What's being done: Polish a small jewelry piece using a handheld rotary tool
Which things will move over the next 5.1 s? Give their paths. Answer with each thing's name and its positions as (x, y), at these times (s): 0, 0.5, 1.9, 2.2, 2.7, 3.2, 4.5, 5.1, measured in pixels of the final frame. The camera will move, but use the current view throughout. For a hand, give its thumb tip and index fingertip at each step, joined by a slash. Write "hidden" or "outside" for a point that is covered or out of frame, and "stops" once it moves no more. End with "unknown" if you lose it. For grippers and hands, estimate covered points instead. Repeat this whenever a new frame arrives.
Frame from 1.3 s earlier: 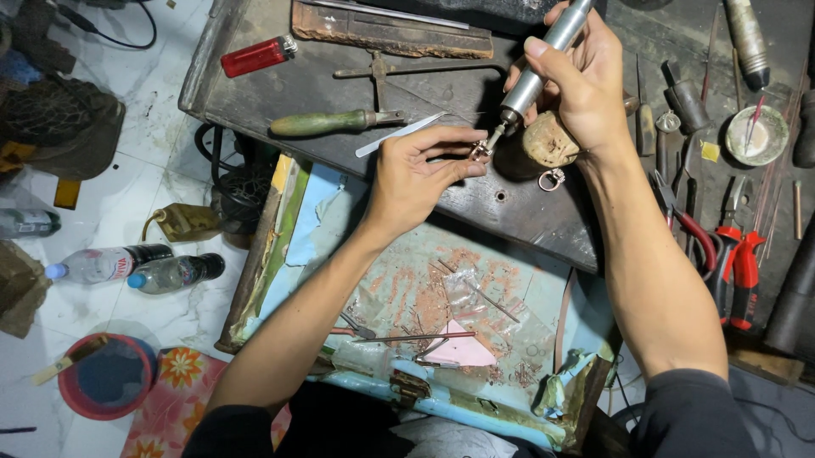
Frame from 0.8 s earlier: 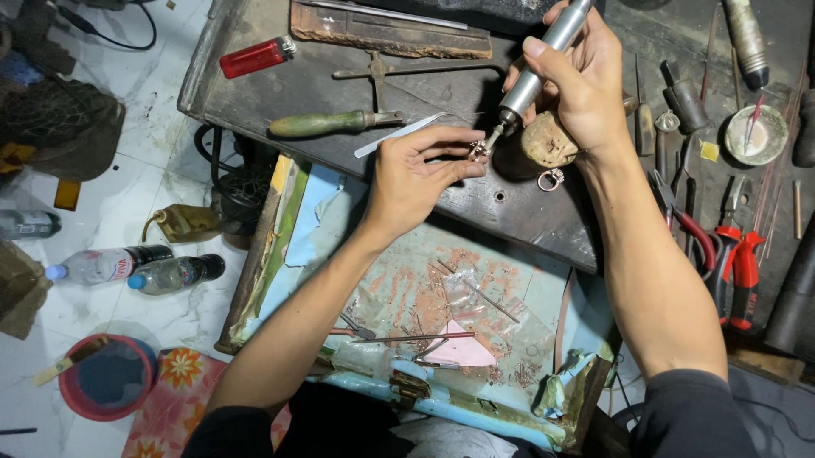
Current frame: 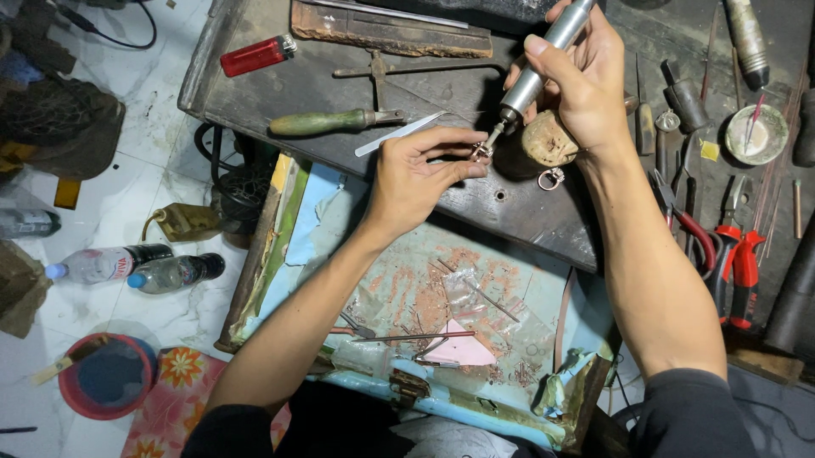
small ornate metal ring: (481, 153) (481, 154) (481, 152) (473, 148) (465, 140) (457, 136) (460, 145) (461, 144)
left hand: (484, 169)/(484, 138) (484, 172)/(482, 137) (482, 171)/(481, 139) (481, 169)/(476, 136) (477, 162)/(472, 122) (474, 159)/(458, 119) (474, 162)/(466, 132) (474, 163)/(464, 130)
right hand: (528, 42)/(551, 26) (529, 41)/(553, 25) (537, 35)/(555, 22) (536, 35)/(548, 24) (533, 60)/(544, 26) (518, 66)/(546, 26) stops

